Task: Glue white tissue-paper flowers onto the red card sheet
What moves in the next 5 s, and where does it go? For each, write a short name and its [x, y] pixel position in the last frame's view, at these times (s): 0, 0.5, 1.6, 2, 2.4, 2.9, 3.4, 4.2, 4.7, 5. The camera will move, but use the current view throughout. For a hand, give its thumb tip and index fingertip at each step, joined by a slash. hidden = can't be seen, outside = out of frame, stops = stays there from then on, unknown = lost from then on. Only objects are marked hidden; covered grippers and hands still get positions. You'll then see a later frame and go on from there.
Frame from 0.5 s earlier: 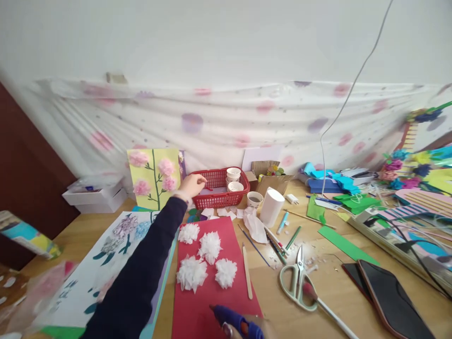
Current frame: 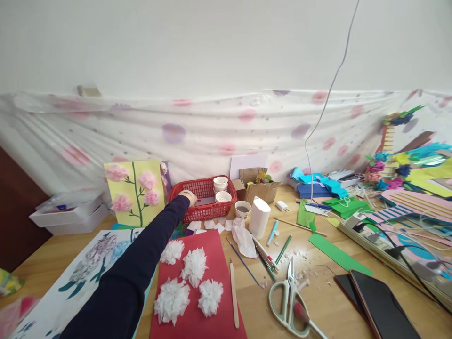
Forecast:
long translucent glue stick: hidden hidden [259, 327] outside outside outside outside outside outside outside
left hand: [203, 207]/[202, 201] [182, 180]/[181, 184] outside [151, 300]/[160, 298] [150, 302]/[166, 287] [147, 304]/[163, 286] outside [159, 287]/[165, 288] [148, 299]/[161, 277] [149, 299]/[162, 276]

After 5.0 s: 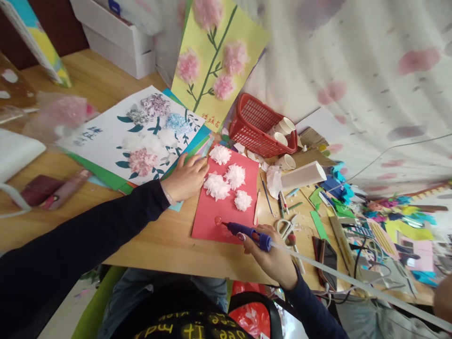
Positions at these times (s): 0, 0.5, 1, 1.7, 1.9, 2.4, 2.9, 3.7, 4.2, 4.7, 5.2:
blue hot glue gun: [249, 235] [247, 234] [243, 236] [243, 233] [248, 228] [244, 230] [249, 233] [244, 226] [248, 232] [248, 242] [240, 238]
long translucent glue stick: [353, 282] [348, 285] [342, 287] [345, 283] [344, 269] [341, 275] [347, 267] [339, 270] [346, 288] [349, 296] [337, 288]
left hand: [202, 176]/[211, 167] [202, 177]/[211, 167] [203, 177]/[211, 168] [203, 178]/[209, 168] [205, 184]/[211, 167] [200, 226]/[220, 171] [197, 229]/[219, 174] stops
right hand: [240, 233]/[247, 251] [237, 232]/[242, 246] [234, 233]/[241, 247] [235, 231]/[241, 246] [236, 228]/[242, 245] [235, 229]/[241, 245] [235, 229]/[238, 243] [233, 223]/[246, 243] [237, 228]/[250, 249] [233, 238]/[247, 258] [227, 237]/[241, 255]

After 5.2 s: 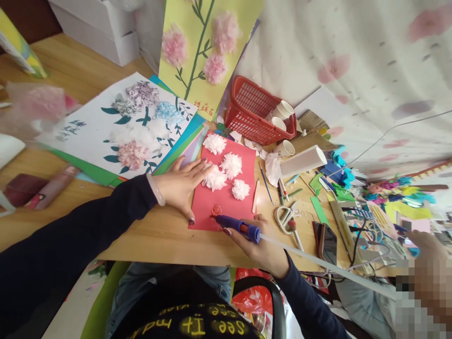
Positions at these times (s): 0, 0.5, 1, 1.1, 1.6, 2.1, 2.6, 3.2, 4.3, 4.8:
blue hot glue gun: [239, 227] [238, 220] [238, 217] [239, 217] [241, 215] [243, 216] [247, 218] [248, 222] [252, 233] [252, 234]
long translucent glue stick: [338, 270] [329, 255] [328, 252] [329, 252] [329, 254] [331, 256] [335, 263] [335, 271] [337, 285] [337, 279]
right hand: [225, 227]/[240, 244] [225, 218]/[243, 238] [226, 216]/[246, 235] [226, 216]/[244, 235] [228, 212]/[248, 232] [228, 214]/[248, 234] [233, 216]/[252, 235] [235, 220]/[254, 239] [239, 230]/[250, 242] [238, 233]/[250, 246]

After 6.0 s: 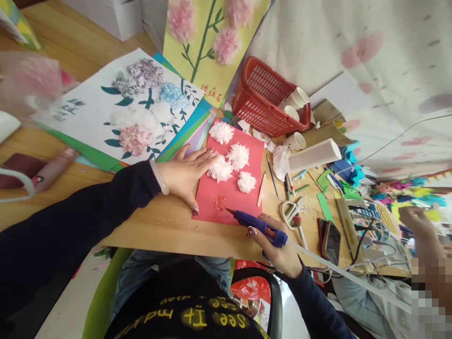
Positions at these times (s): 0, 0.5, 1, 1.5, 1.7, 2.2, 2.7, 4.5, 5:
blue hot glue gun: [262, 228] [257, 227] [254, 229] [253, 229] [257, 229] [257, 229] [255, 229] [259, 223] [208, 217]
long translucent glue stick: [350, 277] [344, 281] [340, 278] [338, 275] [343, 280] [343, 282] [339, 280] [345, 280] [168, 276]
left hand: [198, 212]/[220, 156] [198, 211]/[221, 155] [198, 212]/[221, 155] [198, 212]/[221, 155] [198, 212]/[221, 155] [199, 212]/[221, 155] [197, 210]/[219, 156] [250, 267]/[252, 234] [218, 223]/[219, 216]
right hand: [247, 225]/[248, 233] [244, 225]/[250, 239] [240, 228]/[249, 244] [239, 227]/[248, 242] [242, 226]/[255, 244] [242, 226]/[253, 242] [242, 226]/[256, 242] [256, 224]/[245, 225] [208, 298]/[214, 241]

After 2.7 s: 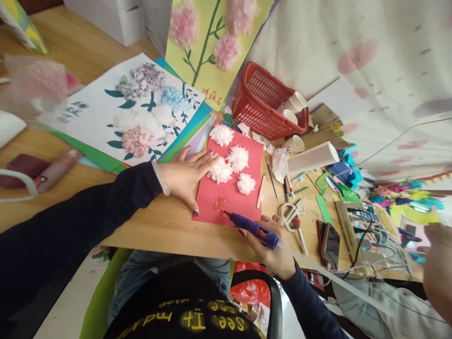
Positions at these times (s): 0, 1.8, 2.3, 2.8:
blue hot glue gun: [255, 230] [258, 224] [208, 217] [196, 219]
long translucent glue stick: [338, 281] [343, 281] [169, 276] [104, 257]
left hand: [197, 211]/[219, 158] [250, 267]/[251, 235] [218, 223]/[219, 217] [221, 226]/[202, 230]
right hand: [242, 227]/[255, 244] [255, 225]/[245, 227] [208, 299]/[214, 242] [174, 267]/[177, 270]

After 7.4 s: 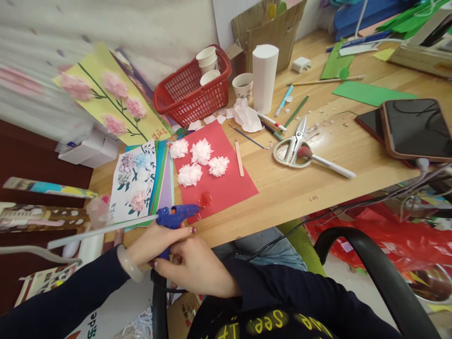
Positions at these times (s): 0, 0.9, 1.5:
blue hot glue gun: [175, 218] [217, 202] [206, 195]
long translucent glue stick: [105, 230] [286, 242] [239, 176]
left hand: [192, 225]/[193, 230] [166, 214]/[176, 213] [173, 173]/[178, 175]
right hand: [155, 265]/[169, 277] [204, 209]/[213, 214] [196, 200]/[220, 206]

